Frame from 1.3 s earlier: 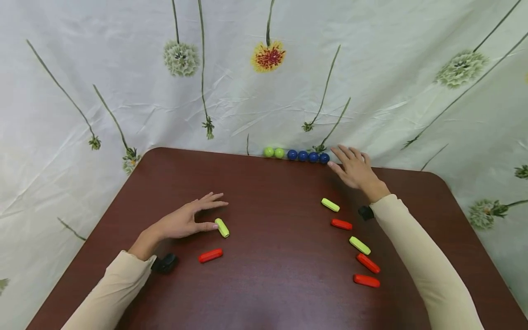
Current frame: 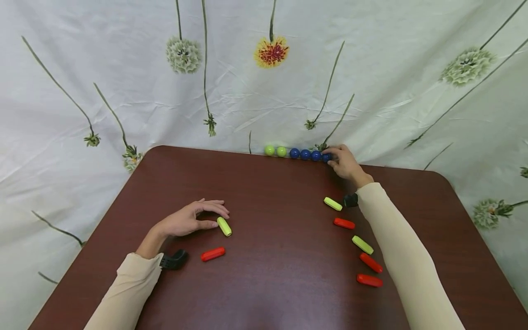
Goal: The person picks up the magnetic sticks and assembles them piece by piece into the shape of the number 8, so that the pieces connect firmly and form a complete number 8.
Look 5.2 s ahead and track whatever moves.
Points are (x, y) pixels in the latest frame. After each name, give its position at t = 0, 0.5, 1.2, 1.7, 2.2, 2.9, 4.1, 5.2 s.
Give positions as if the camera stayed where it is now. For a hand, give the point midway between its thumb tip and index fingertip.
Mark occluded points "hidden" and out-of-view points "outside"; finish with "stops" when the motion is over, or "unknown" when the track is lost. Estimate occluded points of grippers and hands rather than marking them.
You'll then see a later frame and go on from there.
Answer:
yellow-green magnetic stick: (224, 226) (223, 226) (221, 225) (221, 224) (222, 223) (223, 217) (244, 199) (274, 206)
blue magnetic ball: (327, 158) (328, 161) (330, 159) (327, 163) (329, 173) (325, 184) (294, 205) (292, 209)
left hand: (213, 222) (211, 222) (210, 223) (210, 224) (212, 225) (214, 218) (235, 201) (265, 206)
right hand: (315, 157) (316, 159) (318, 157) (315, 163) (317, 174) (312, 184) (281, 205) (280, 208)

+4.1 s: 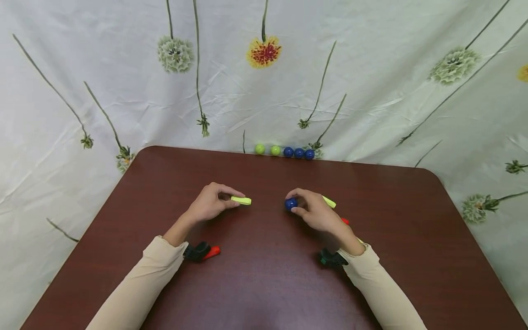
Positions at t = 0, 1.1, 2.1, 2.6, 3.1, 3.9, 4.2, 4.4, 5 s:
yellow-green magnetic stick: (241, 200) (271, 206) (275, 207) stops
left hand: (232, 201) (262, 205) (266, 206) (261, 205) (261, 205) (253, 203) (250, 190) (249, 178) (252, 155)

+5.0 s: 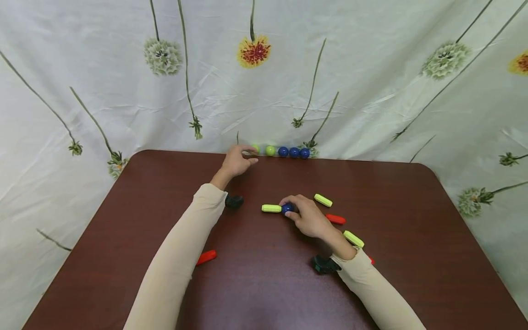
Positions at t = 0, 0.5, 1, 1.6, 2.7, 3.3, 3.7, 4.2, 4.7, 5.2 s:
lime green magnetic ball: (255, 149) (255, 150) (254, 149) (254, 150) (250, 160) (256, 190) (252, 199) (255, 208) stops
left hand: (247, 156) (247, 149) (247, 148) (247, 148) (243, 159) (248, 188) (246, 200) (248, 208) stops

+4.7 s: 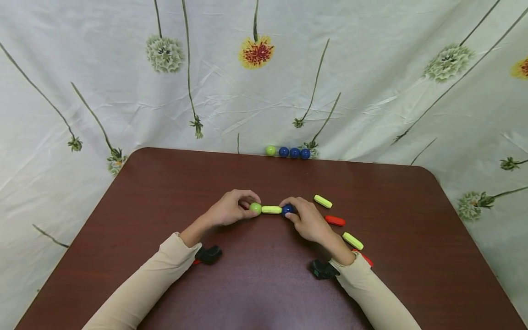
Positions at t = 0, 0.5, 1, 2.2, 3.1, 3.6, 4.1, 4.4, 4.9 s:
yellow-green magnetic stick: (323, 202) (323, 202) (323, 202) (323, 202) (322, 201) (324, 200) (322, 201) (318, 204) (311, 211)
right hand: (272, 211) (272, 210) (272, 208) (310, 198) (310, 203) (310, 200) (307, 199) (304, 202) (297, 208)

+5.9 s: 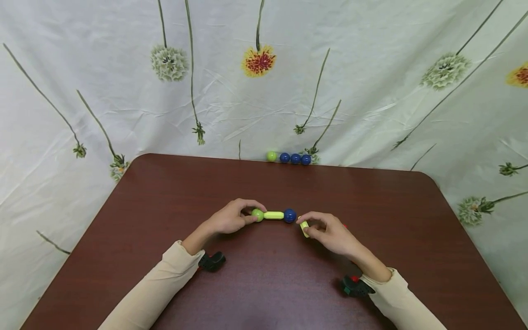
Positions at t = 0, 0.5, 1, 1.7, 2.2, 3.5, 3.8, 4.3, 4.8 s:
yellow-green magnetic stick: (305, 228) (298, 232) (295, 232) stops
right hand: (289, 226) (284, 229) (281, 230) (279, 233) (279, 234) (295, 204) (298, 194) (298, 171) (299, 160)

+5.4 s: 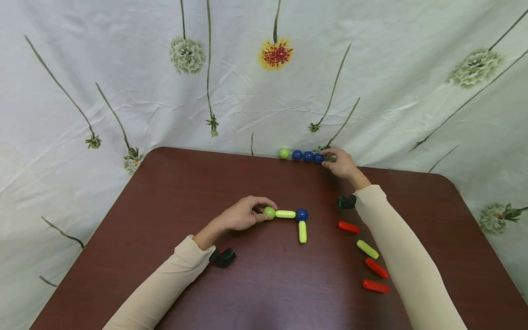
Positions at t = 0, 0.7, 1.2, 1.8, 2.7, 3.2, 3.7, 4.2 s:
blue magnetic ball: (319, 159) (320, 159) (323, 162) (327, 170) (324, 204) (322, 232) (318, 243) (318, 245)
left hand: (263, 213) (264, 213) (264, 213) (265, 214) (267, 215) (278, 214) (291, 221) (294, 225)
right hand: (311, 158) (308, 158) (309, 162) (312, 170) (309, 204) (306, 232) (302, 244) (303, 246)

